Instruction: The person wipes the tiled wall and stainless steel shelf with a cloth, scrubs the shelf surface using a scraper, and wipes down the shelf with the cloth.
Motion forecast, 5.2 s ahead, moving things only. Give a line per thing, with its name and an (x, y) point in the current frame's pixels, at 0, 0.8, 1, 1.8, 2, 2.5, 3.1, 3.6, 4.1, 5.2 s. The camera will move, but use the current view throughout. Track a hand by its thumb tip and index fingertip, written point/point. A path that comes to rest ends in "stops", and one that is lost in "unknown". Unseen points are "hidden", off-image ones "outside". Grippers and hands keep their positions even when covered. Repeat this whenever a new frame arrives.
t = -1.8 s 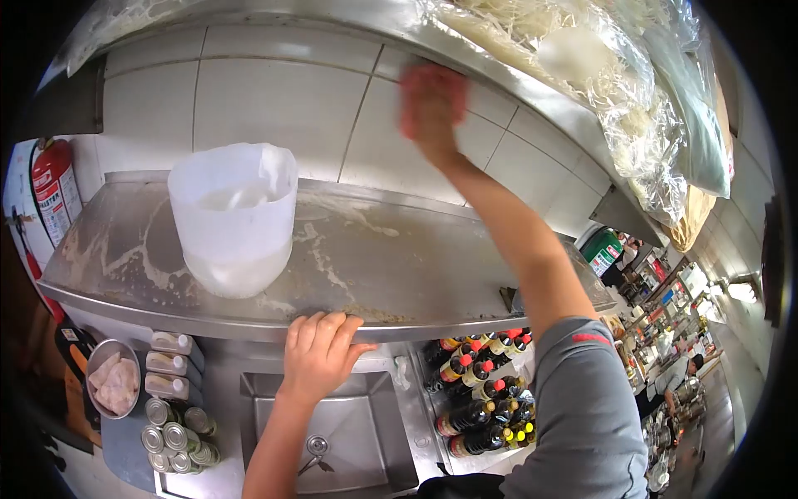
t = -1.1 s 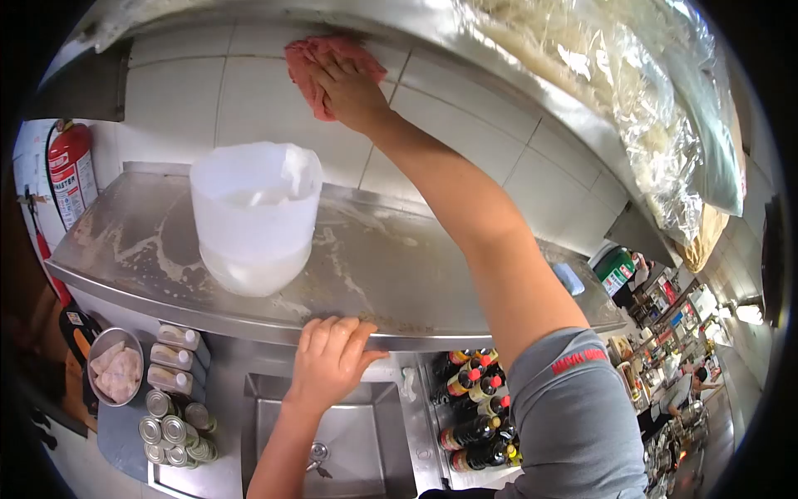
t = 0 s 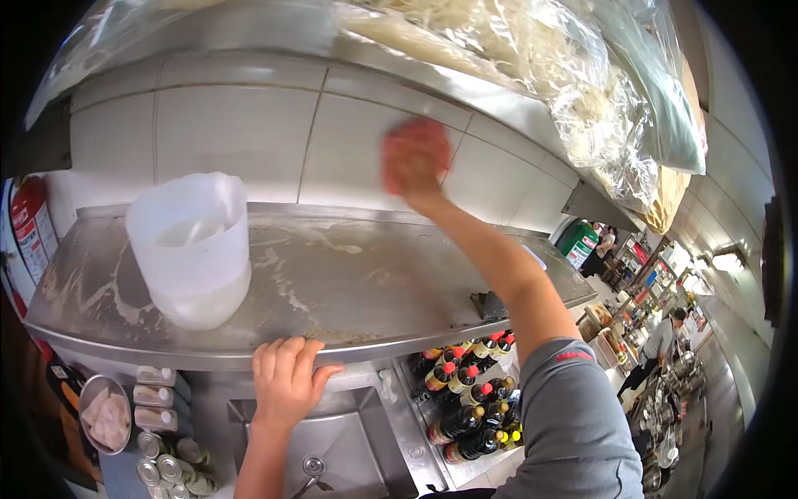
pink cloth: (416, 152) (460, 189) (461, 188) (538, 171) (532, 203) (515, 215) (509, 215) (501, 195) (493, 206) (511, 190)
left hand: (341, 368)/(315, 344) (340, 368)/(312, 346) (346, 364)/(324, 343) (380, 358)/(368, 339) (384, 358)/(369, 338) (392, 357)/(373, 337) (406, 357)/(382, 338) (407, 357)/(384, 337) (390, 359)/(379, 337) (393, 359)/(383, 338)
right hand: (401, 180)/(394, 153) (459, 187)/(485, 185) (443, 177)/(473, 175) (532, 151)/(545, 159) (528, 183)/(537, 189) (512, 202)/(524, 207) (509, 203)/(518, 213) (499, 200)/(516, 193) (487, 197)/(493, 197) (492, 175)/(506, 172)

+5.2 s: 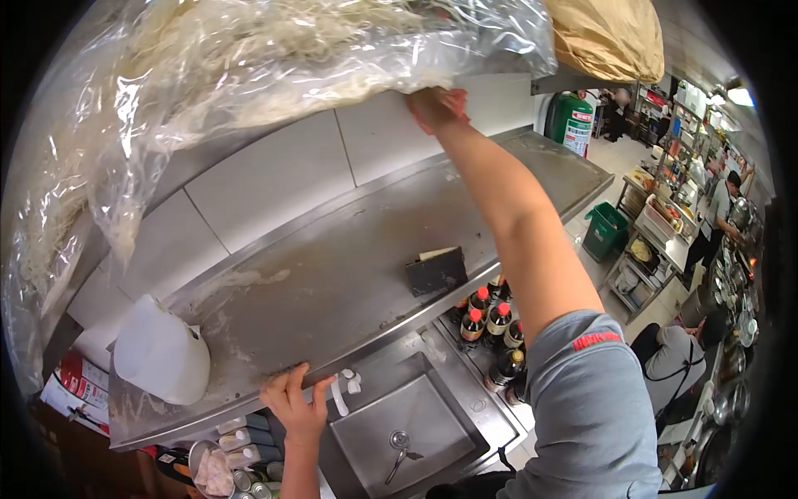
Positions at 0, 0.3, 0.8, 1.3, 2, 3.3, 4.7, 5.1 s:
pink cloth: (439, 107) (330, 154) (427, 100) (478, 100) (451, 65) (232, 232) (432, 145) (253, 215)
right hand: (406, 104)/(422, 91) (334, 177)/(329, 142) (424, 101)/(425, 89) (461, 99)/(467, 80) (447, 70)/(443, 55) (240, 217)/(216, 236) (404, 120)/(433, 117) (248, 181)/(251, 188)

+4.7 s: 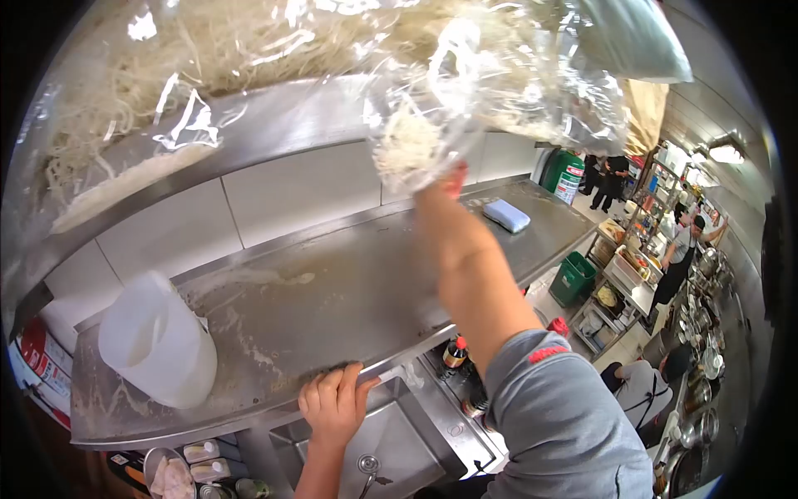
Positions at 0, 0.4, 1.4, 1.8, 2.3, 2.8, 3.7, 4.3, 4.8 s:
pink cloth: (453, 178) (277, 211) (315, 205) (311, 146) (308, 147) (158, 182) (64, 268) (181, 260) (386, 177)
translucent white plastic jug: (158, 342) (158, 342) (158, 342) (143, 349) (102, 364) stops
left hand: (376, 379)/(355, 367) (375, 384)/(353, 370) (177, 363)/(130, 358) (141, 371)/(121, 388) (104, 377)/(86, 387) (104, 428)/(84, 438) (106, 436)/(77, 427) stops
right hand: (431, 151)/(458, 153) (283, 174)/(280, 183) (311, 192)/(317, 190) (299, 164)/(325, 123) (296, 168)/(318, 117) (156, 207)/(141, 164) (72, 280)/(60, 283) (198, 262)/(178, 274) (389, 198)/(373, 181)

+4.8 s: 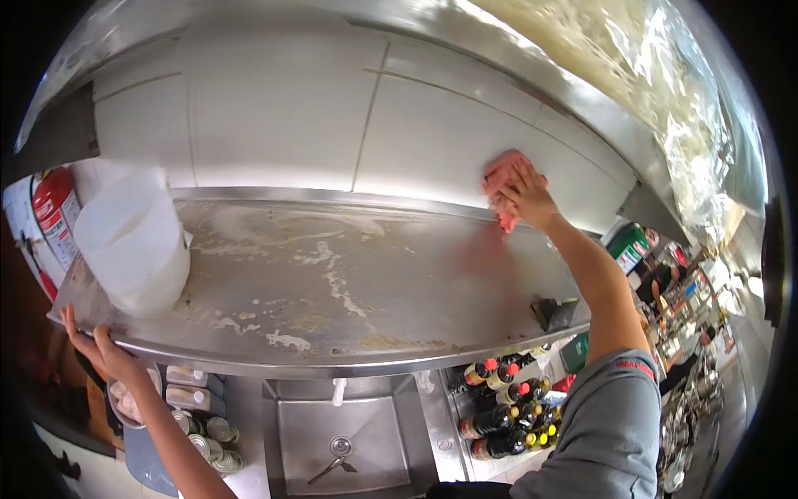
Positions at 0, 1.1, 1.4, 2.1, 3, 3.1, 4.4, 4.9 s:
pink cloth: (506, 186) (527, 190) (426, 174) (464, 232) (270, 285) (303, 303) (448, 337) (578, 246)
left hand: (97, 326)/(68, 305) (94, 325)/(74, 296) (94, 327)/(74, 297) (97, 325)/(79, 295) (98, 323)/(80, 295) (98, 322)/(80, 295) (96, 316)/(84, 288) (105, 326)/(86, 303)
right hand: (502, 206)/(493, 184) (512, 174)/(519, 177) (404, 149)/(434, 160) (422, 221)/(446, 220) (287, 296)/(256, 313) (321, 314)/(296, 334) (456, 330)/(444, 343) (584, 229)/(573, 233)

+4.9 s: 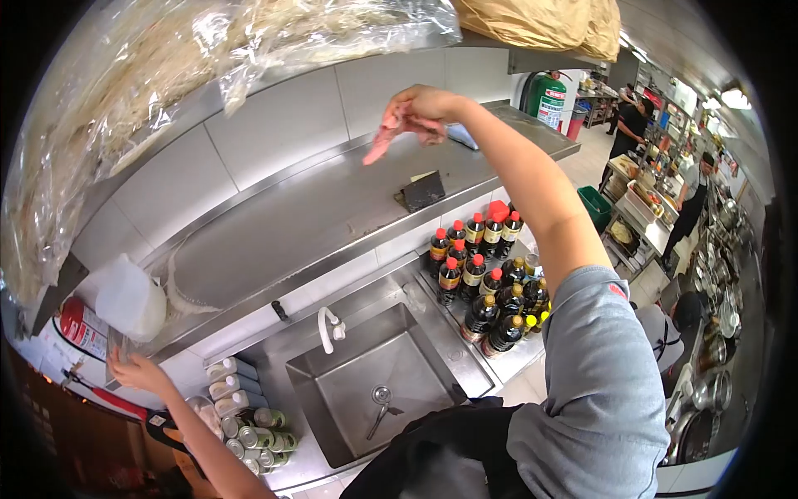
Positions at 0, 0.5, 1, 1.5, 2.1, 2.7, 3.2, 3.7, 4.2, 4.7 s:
pink cloth: (399, 130) (460, 157) (397, 180) (257, 240) (252, 282) (303, 240) (246, 294) (419, 200) (404, 209) (455, 189)
black scraper: (421, 191) (426, 190) (220, 239) (187, 275) (200, 269) stops
left hand: (130, 350)/(117, 344) (415, 186)/(400, 177) (213, 241)/(201, 243) (180, 279)/(172, 285) (193, 271)/(187, 279) (193, 310)/(188, 306) (212, 324)/(209, 318) (200, 318)/(207, 318) stops
right hand: (399, 112)/(388, 122) (462, 151)/(461, 146) (404, 183)/(402, 174) (250, 274)/(255, 245) (248, 270)/(248, 280) (299, 216)/(292, 219) (237, 297)/(231, 295) (425, 213)/(426, 199) (407, 222)/(411, 206) (458, 201)/(461, 191)

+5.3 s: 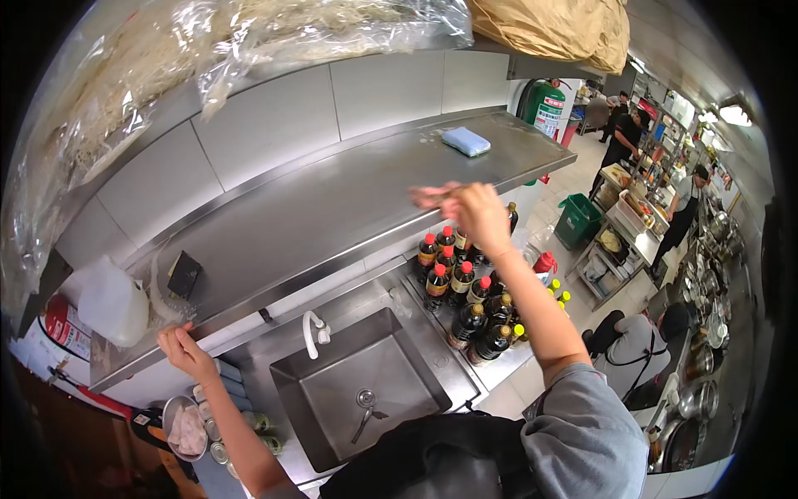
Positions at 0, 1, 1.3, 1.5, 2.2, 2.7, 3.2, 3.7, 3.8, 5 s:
pink cloth: (439, 198) (409, 218) (455, 191) (398, 193) (400, 152) stops
translucent white plastic jug: (113, 301) (113, 301) (113, 301) (113, 301) (113, 301) (114, 303) (133, 294) (140, 287) (144, 282) (300, 179)
black scraper: (185, 273) (185, 273) (185, 273) (185, 273) (185, 273) (185, 273) (185, 273) (190, 277) (198, 268) (489, 162)
light blue sponge: (465, 141) (465, 141) (465, 141) (465, 141) (461, 145) (414, 123) (107, 262) (138, 281) (142, 275) (300, 176)
left hand: (179, 329)/(187, 328) (188, 287)/(171, 285) (187, 273)/(159, 260) (188, 270)/(167, 252) (178, 268)/(155, 252) (117, 309)/(97, 314) (133, 307)/(118, 311) (136, 306)/(124, 311) (139, 303)/(128, 307) (399, 240)/(389, 213)
right hand: (450, 212)/(449, 201) (424, 229)/(425, 213) (452, 184)/(452, 180) (380, 182)/(379, 179) (444, 138)/(450, 122) (417, 132)/(419, 119) (123, 261)/(107, 256) (196, 275)/(187, 263) (203, 270)/(194, 256) (476, 167)/(481, 176)

